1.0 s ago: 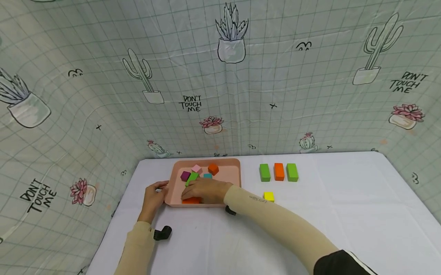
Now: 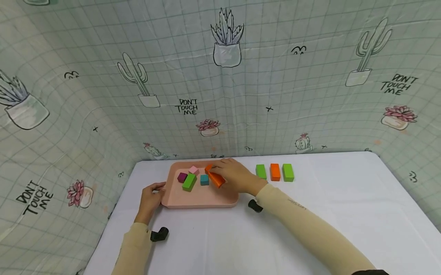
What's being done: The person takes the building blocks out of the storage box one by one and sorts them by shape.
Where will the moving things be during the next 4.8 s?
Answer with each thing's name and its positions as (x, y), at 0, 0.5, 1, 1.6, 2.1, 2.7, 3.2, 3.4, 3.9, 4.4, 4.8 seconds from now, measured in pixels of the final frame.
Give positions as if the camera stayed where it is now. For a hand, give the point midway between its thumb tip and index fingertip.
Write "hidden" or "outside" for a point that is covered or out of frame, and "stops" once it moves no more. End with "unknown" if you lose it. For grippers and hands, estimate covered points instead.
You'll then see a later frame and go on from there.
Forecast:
orange rectangular block: (216, 177) (251, 167) (287, 163) (302, 168) (300, 172) stops
right hand: (217, 179) (250, 167) (286, 163) (301, 167) (299, 171) (297, 169) (276, 168) (265, 170) (241, 176) (224, 179) (213, 179)

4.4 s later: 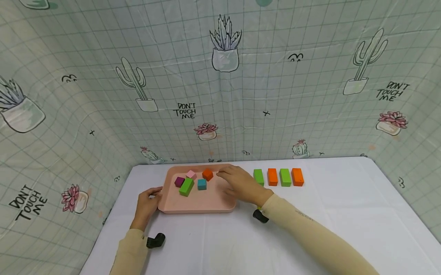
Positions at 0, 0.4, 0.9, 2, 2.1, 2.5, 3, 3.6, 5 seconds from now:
teal cube: (202, 184) (202, 184) (202, 184) (203, 189) (204, 189) (210, 185) (228, 183) (264, 180) (276, 202)
right hand: (221, 183) (210, 183) (204, 182) (205, 186) (205, 187) (211, 185) (229, 183) (266, 182) (277, 201)

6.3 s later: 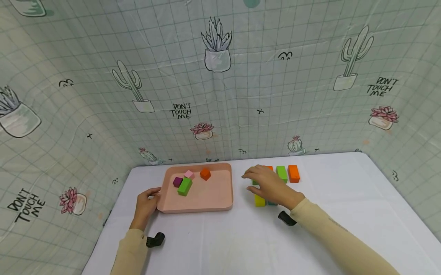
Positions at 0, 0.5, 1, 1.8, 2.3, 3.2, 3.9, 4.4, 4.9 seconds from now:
orange cube: (205, 174) (205, 174) (205, 174) (204, 174) (205, 174) (217, 175) (260, 171) (284, 183) (286, 194)
right hand: (246, 183) (220, 174) (209, 170) (206, 173) (207, 174) (217, 176) (261, 173) (284, 183) (286, 193)

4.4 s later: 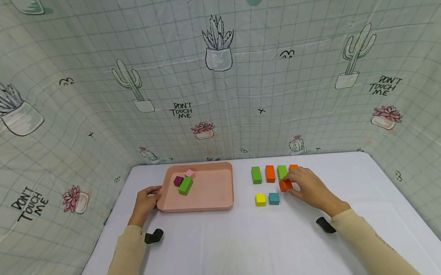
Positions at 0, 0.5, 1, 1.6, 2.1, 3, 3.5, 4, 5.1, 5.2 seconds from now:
orange cube: (285, 185) (287, 196) stops
right hand: (286, 185) (286, 195) (285, 199) (272, 188) (242, 185) (204, 181) (194, 177) (187, 181) (186, 187) (187, 187)

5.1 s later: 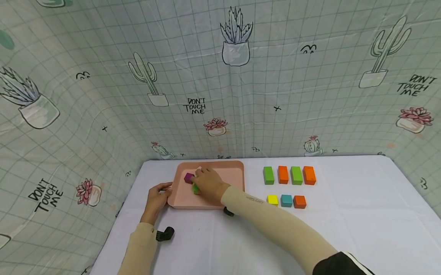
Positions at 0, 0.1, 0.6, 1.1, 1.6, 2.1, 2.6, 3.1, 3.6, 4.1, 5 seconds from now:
green rectangular block: (196, 188) (197, 188) (204, 188) (225, 176) (260, 168) (307, 165) (326, 169) (325, 174) stops
right hand: (196, 184) (198, 184) (206, 184) (227, 175) (262, 168) (310, 166) (329, 170) (327, 173) (326, 176) (323, 176) (271, 169)

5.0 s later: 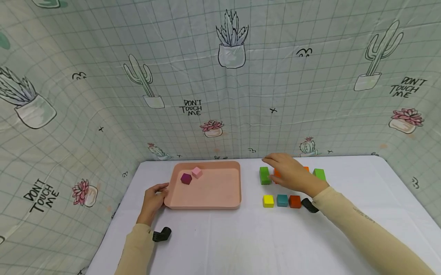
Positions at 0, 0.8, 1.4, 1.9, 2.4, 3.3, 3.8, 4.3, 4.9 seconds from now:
pink cube: (197, 173) (197, 173) (197, 173) (197, 173) (197, 174) (211, 177) (245, 166) (285, 168) (313, 187)
right hand: (267, 169) (228, 171) (209, 170) (202, 170) (202, 173) (213, 174) (243, 167) (285, 170) (311, 188)

